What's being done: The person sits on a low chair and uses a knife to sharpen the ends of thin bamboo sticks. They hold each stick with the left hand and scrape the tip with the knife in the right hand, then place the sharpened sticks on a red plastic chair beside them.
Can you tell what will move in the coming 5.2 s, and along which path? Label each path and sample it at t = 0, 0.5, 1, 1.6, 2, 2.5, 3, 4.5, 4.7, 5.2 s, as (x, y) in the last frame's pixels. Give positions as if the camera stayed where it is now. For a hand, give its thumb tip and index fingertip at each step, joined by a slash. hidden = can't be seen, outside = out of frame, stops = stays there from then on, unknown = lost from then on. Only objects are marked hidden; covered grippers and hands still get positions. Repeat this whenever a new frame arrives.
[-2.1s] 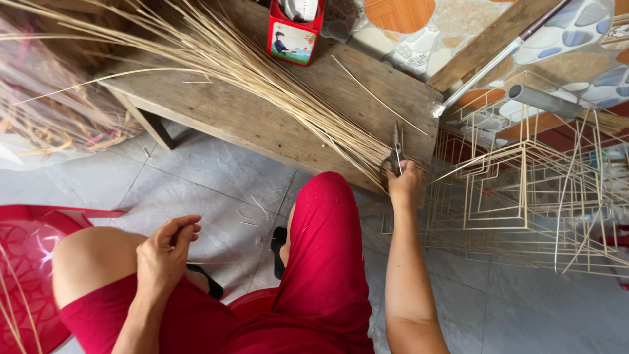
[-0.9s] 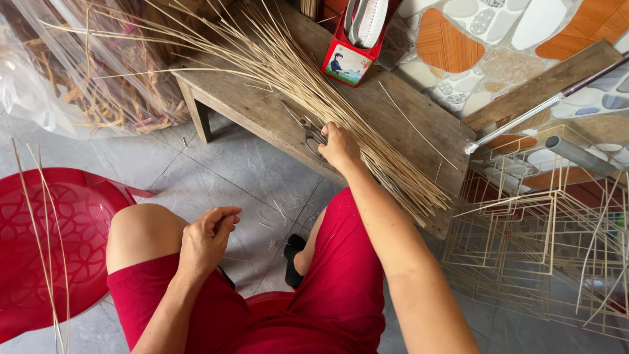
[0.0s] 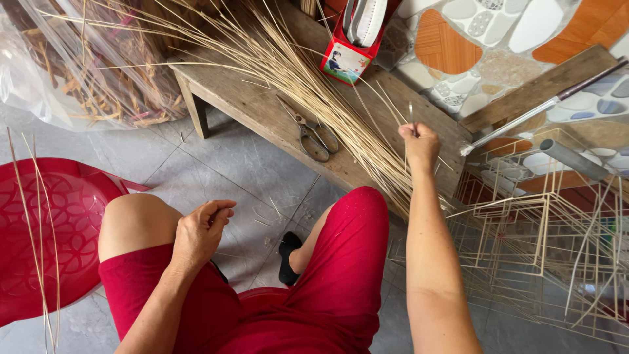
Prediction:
black-handled knife: (414, 126) (410, 119) (369, 158) (387, 145) (408, 144) (410, 144) (383, 154) (292, 262) (294, 264) (306, 252)
thin bamboo stick: (369, 87) (376, 70) (364, 84) (352, 97) (378, 78) (370, 78) (365, 123) (306, 208) (307, 211) (291, 227)
left hand: (225, 211)/(231, 203) (226, 216)/(232, 207) (227, 211)/(231, 204) (226, 210)/(230, 203) (225, 213)/(229, 205) (225, 217)/(229, 210) (242, 222)/(244, 210) (239, 291)/(251, 280) (250, 274)/(263, 266) (231, 291)/(243, 274)
right hand: (401, 130)/(403, 128) (398, 117)/(402, 117) (344, 140)/(350, 134) (371, 125)/(376, 130) (397, 124)/(402, 127) (399, 124)/(406, 124) (367, 127)/(368, 127) (276, 252)/(266, 242) (279, 256)/(271, 240) (292, 239)/(286, 223)

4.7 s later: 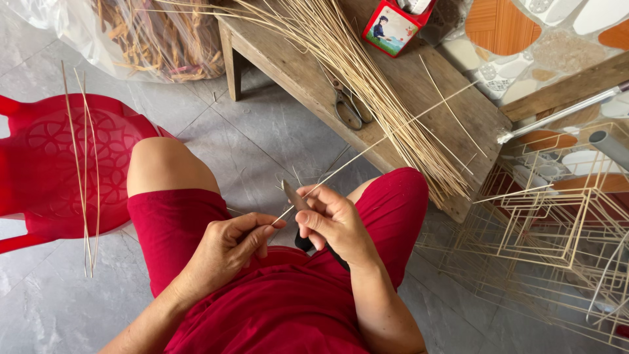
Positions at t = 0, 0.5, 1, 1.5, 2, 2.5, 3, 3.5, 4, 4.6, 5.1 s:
black-handled knife: (314, 224) (329, 213) (317, 213) (349, 204) (408, 182) (333, 214) (308, 224) (315, 221) (342, 203) (308, 231) (317, 215)
thin bamboo stick: (334, 173) (316, 187) (306, 185) (300, 200) (277, 225) (247, 206) (254, 222) (249, 229) (237, 240) (253, 231) (251, 237)
left hand: (270, 229)/(282, 223) (250, 241)/(262, 228) (269, 231)/(279, 213) (259, 237)/(270, 221) (216, 269)/(230, 249) (212, 253)/(225, 242) (223, 257)/(235, 242) (232, 246)/(243, 233) (218, 260)/(228, 248) (237, 246)/(254, 242) (237, 250)/(251, 245)
right hand: (300, 214)/(294, 197) (316, 198)/(311, 182) (301, 206)/(339, 151) (339, 189)/(341, 160) (412, 151)/(420, 127) (316, 185)/(316, 158) (287, 206)/(278, 185) (295, 204)/(289, 183) (329, 174)/(320, 160) (295, 221)/(278, 187) (300, 199)/(291, 189)

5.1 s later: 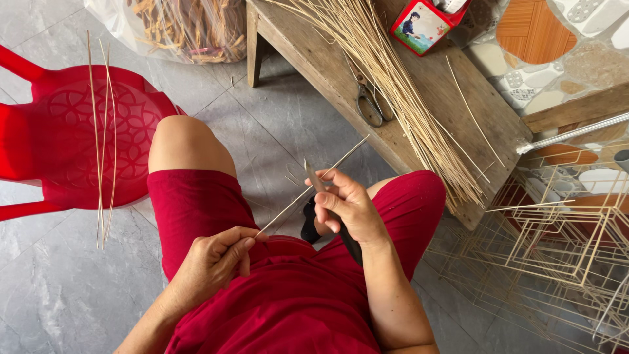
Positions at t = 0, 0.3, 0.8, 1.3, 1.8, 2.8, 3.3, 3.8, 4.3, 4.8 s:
black-handled knife: (332, 211) (347, 202) (354, 217) (346, 208) (336, 209) (321, 218) (316, 219) (353, 194) (309, 225) (339, 199)
thin bamboo stick: (265, 228) (262, 233) (258, 221) (272, 206) (285, 203) (288, 192) (288, 194) (284, 196) (289, 191) (293, 191)
left hand: (250, 239)/(263, 236) (247, 243)/(261, 239) (247, 226)/(261, 226) (242, 225)/(254, 223) (249, 227)/(262, 224) (263, 217)/(274, 209) (253, 225)/(262, 221) (240, 231)/(249, 224) (263, 219)/(276, 220) (243, 235)/(257, 234)
right hand: (318, 194)/(308, 184) (339, 179)/(328, 171) (347, 187)/(333, 161) (337, 184)/(325, 163) (323, 187)/(313, 176) (305, 199)/(291, 180) (297, 203)/(287, 190) (348, 160)/(338, 148) (289, 210)/(277, 195) (326, 176)/(316, 165)

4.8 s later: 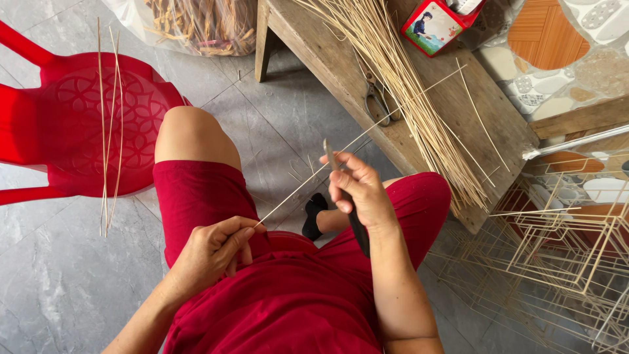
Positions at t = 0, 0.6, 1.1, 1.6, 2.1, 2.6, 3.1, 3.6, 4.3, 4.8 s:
black-handled knife: (346, 198) (324, 212) (316, 218) (348, 199) (319, 216) (322, 207) (305, 224) (343, 195) (299, 227) (326, 203)
thin bamboo stick: (300, 188) (296, 184) (298, 182) (296, 188) (309, 172) (308, 170) (312, 173) (307, 180) (300, 171) (323, 153)
left hand: (248, 229)/(262, 229) (271, 214)/(281, 204) (266, 217)/(275, 209) (261, 221)/(271, 219) (256, 218)/(267, 214) (263, 218)/(273, 215) (269, 214)/(276, 209) (261, 220)/(271, 216) (266, 214)/(276, 213) (258, 218)/(270, 221)
right hand: (333, 173)/(324, 162) (306, 194)/(293, 175) (297, 200)/(287, 184) (334, 175)/(325, 154) (301, 202)/(290, 182) (305, 193)/(296, 180) (287, 213)/(279, 193) (329, 168)/(321, 160) (282, 218)/(271, 198) (310, 181)/(300, 172)

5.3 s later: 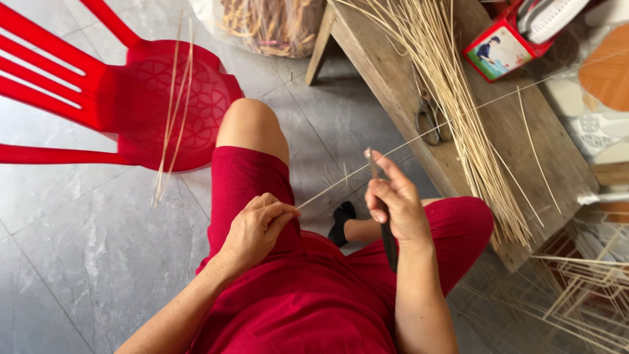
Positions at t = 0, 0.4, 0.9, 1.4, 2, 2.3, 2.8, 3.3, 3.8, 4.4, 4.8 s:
black-handled knife: (381, 209) (434, 231) (459, 249) (465, 253) (495, 235) (441, 257) (462, 210) (494, 109) (477, 113) (506, 114) (535, 108)
thin bamboo stick: (393, 150) (185, 135) (134, 111) (133, 110) (121, 119) (164, 93) stops
thin bamboo stick: hidden hidden hidden hidden hidden hidden hidden hidden hidden (479, 42) (466, 15)
left hand: (290, 214)/(293, 211) (182, 191)/(184, 179) (132, 208)/(135, 204) (119, 221)/(119, 218) (117, 208)/(119, 205) (126, 201)/(121, 194) (121, 191)/(118, 178) (296, 125)/(305, 116) (329, 127)/(334, 123) stops
right hand: (372, 183)/(367, 159) (431, 199)/(424, 187) (468, 212)/(457, 205) (486, 214)/(474, 209) (504, 194)/(499, 192) (419, 227)/(414, 206) (478, 172)/(463, 163) (492, 94)/(487, 88) (472, 112)/(473, 112) (493, 110)/(496, 110) (520, 97)/(524, 95)

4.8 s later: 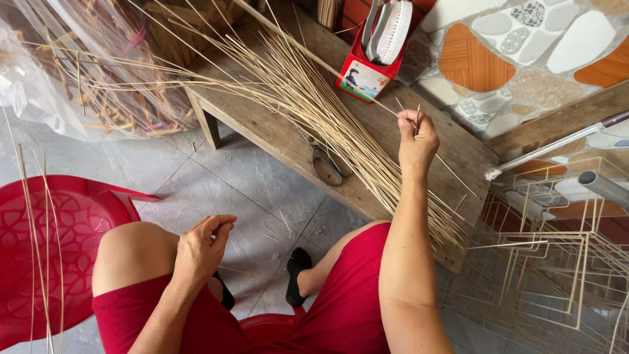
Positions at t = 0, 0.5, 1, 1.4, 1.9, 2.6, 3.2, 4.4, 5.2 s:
black-handled knife: (417, 126) (333, 220) (343, 254) (351, 283) (289, 341) (276, 352) (287, 346) (286, 342) (317, 298)
thin bamboo stick: (319, 62) (284, 230) (244, 280) (229, 265) (274, 296) (280, 300) (269, 320) outside outside
left hand: (230, 225)/(232, 218) (227, 233)/(252, 230) (232, 302)/(243, 289) (211, 327)/(232, 322) outside outside outside outside outside
right hand: (401, 119)/(402, 116) (295, 218)/(290, 217) (322, 234)/(315, 228) (347, 259)/(333, 242) (270, 338)/(257, 309) (258, 352)/(256, 330) (267, 338)/(265, 321) (270, 332)/(271, 322) (304, 273)/(299, 269)

